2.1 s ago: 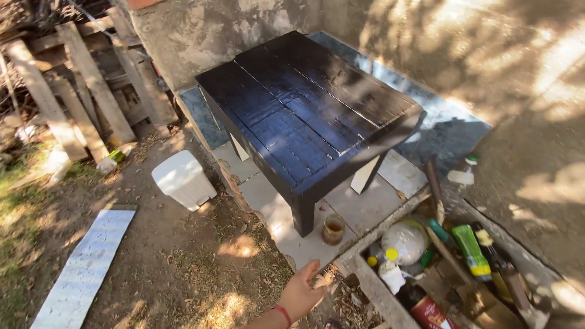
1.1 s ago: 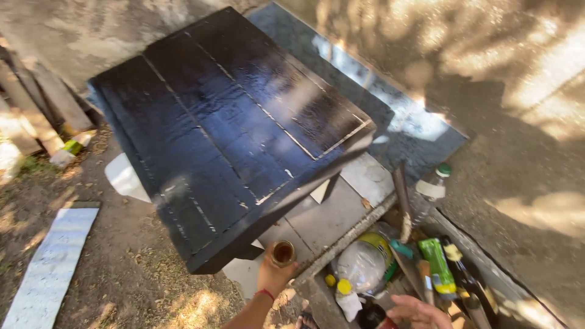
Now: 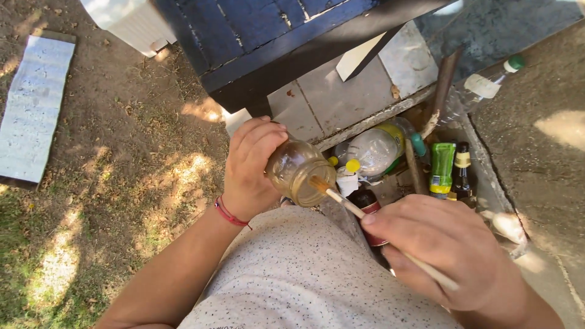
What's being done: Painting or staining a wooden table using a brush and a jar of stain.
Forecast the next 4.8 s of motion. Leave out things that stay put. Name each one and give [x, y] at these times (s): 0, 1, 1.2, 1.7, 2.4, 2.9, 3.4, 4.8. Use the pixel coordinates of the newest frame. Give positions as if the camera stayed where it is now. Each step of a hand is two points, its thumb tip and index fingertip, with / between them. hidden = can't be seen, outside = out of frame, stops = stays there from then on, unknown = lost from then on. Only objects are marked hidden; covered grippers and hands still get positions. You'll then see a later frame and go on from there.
glass jar of stain: [300, 171] [287, 182] [286, 181] [294, 177] [300, 163] [306, 157] [308, 151] [248, 189]
wooden-handled paintbrush: [377, 228] [326, 205] [330, 201] [336, 205] [369, 167] [372, 157] [382, 152] [361, 87]
left hand: [303, 154]/[286, 137] [269, 157]/[267, 148] [269, 156]/[266, 147] [269, 152]/[276, 142] [306, 159]/[284, 136] [314, 162]/[293, 132] [317, 172]/[298, 132] [278, 207]/[249, 160]
right hand: [386, 250]/[370, 222] [318, 220]/[318, 207] [336, 215]/[309, 199] [329, 223]/[323, 217] [382, 163]/[372, 159] [394, 153]/[383, 150] [406, 151]/[395, 148] [372, 97]/[367, 84]

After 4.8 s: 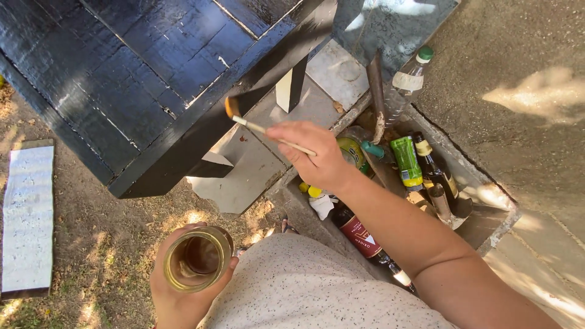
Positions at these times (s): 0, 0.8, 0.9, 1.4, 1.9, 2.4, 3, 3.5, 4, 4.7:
glass jar of stain: [199, 257] [196, 261] [196, 262] [196, 264] [193, 265] [192, 264] [193, 266] [192, 268] [195, 265] [207, 266]
wooden-handled paintbrush: [270, 133] [297, 97] [310, 90] [312, 90] [364, 35] [373, 35] [349, 49] [374, 9] [337, 67] [332, 77]
left hand: [235, 264]/[194, 227] [233, 265]/[196, 233] [234, 267]/[196, 234] [234, 268]/[198, 236] [233, 269]/[196, 238] [230, 267]/[193, 235] [232, 267]/[192, 236] [233, 270]/[197, 241] [232, 269]/[198, 240] [243, 273]/[205, 237]
right hand: [284, 137]/[273, 129] [310, 107]/[299, 95] [327, 102]/[315, 91] [331, 92]/[318, 83] [369, 47]/[370, 36] [378, 50]/[372, 39] [355, 57]/[347, 47] [387, 31]/[369, 19] [338, 93]/[325, 77] [333, 93]/[326, 81]

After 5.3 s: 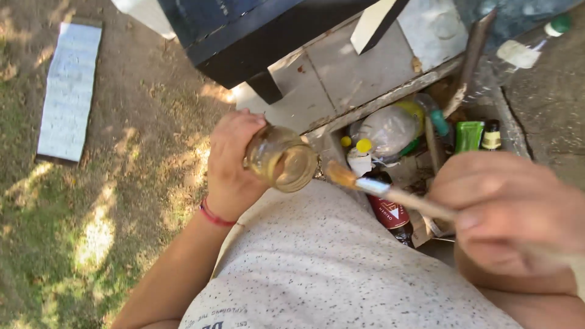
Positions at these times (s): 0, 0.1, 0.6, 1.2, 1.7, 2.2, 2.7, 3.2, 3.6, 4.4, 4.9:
glass jar of stain: [281, 158] [281, 156] [277, 158] [275, 158] [275, 158] [278, 155] [280, 146] [275, 136] [249, 139] [160, 179] [144, 194]
wooden-handled paintbrush: [430, 208] [384, 216] [315, 179] [322, 170] [317, 181] [329, 166] [335, 151] [346, 134] [336, 56] [275, 104] [402, 52]
left hand: [290, 149]/[265, 125] [288, 142]/[263, 124] [260, 133]/[254, 125] [256, 135]/[251, 127] [252, 134]/[252, 127] [274, 139]/[255, 125] [294, 154]/[261, 124] [290, 153]/[260, 121] [272, 158]/[242, 125] [194, 190]/[155, 157] [178, 206]/[137, 171]
right hand: [464, 224]/[451, 210] [409, 247]/[399, 230] [314, 203]/[317, 197] [308, 197]/[322, 165] [330, 190]/[309, 181] [319, 182]/[314, 162] [354, 145]/[346, 140] [378, 132]/[367, 127] [355, 72]/[356, 60] [288, 126]/[284, 108] [399, 60]/[400, 40]

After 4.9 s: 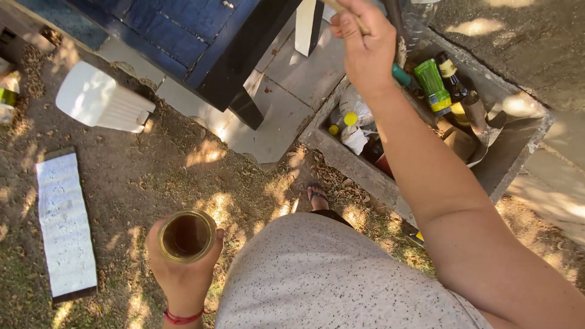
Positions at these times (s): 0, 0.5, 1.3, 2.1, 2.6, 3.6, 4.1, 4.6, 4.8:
glass jar of stain: [187, 237] [184, 237] [173, 224] [199, 202] [223, 183] [241, 168] [235, 173] stops
wooden-handled paintbrush: [342, 9] [270, 82] [287, 50] outside outside outside outside outside outside
left hand: [222, 235]/[174, 219] [222, 234]/[173, 219] [211, 218]/[152, 207] [236, 196]/[180, 179] [257, 182]/[207, 160] [272, 164]/[226, 142] [269, 171]/[220, 149] [268, 168]/[221, 146] [265, 166]/[221, 143]
right hand: [343, 15]/[336, 1] [294, 89]/[276, 78] [306, 65]/[296, 46] [346, 2]/outside outside outside outside outside outside

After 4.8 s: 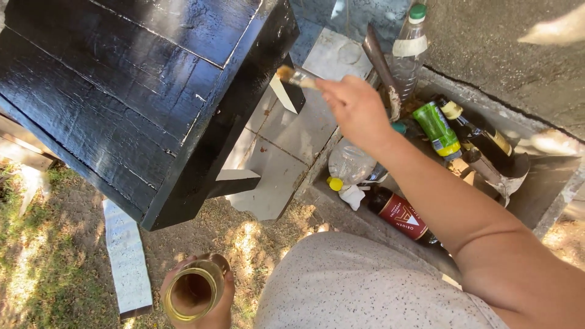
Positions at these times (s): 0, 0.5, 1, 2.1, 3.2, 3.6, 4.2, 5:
glass jar of stain: [195, 289] [190, 292] [185, 292] [190, 295] [187, 299] [185, 304] [186, 308] [186, 312]
wooden-handled paintbrush: [313, 83] [332, 22] [305, 77] [304, 64] [302, 76] [274, 111] [313, 77] [315, 64]
left hand: [230, 273]/[184, 262] [224, 275]/[178, 267] [220, 273]/[174, 267] [223, 277]/[182, 270] [221, 283]/[177, 274] [217, 287]/[173, 278] [219, 290]/[174, 282] [220, 295]/[173, 289]
right hand: [326, 93]/[316, 82] [342, 38]/[332, 26] [321, 81]/[311, 74] [316, 62]/[308, 76] [313, 81]/[303, 75] [291, 117]/[285, 112] [323, 96]/[312, 82] [327, 76]/[322, 69]

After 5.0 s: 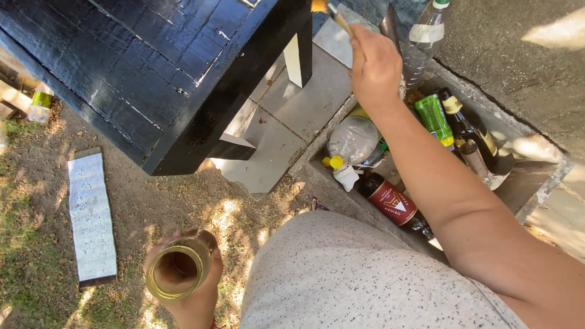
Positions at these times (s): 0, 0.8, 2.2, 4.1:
glass jar of stain: [180, 265] [181, 265] [185, 265] [121, 328]
wooden-handled paintbrush: [344, 25] [357, 18] [379, 4] outside
left hand: [216, 252]/[168, 241] [216, 253]/[168, 240] [217, 253]/[170, 242] [112, 304]/[83, 317]
right hand: [354, 40]/[350, 33] [366, 39]/[356, 21] [380, 17]/[375, 15] outside

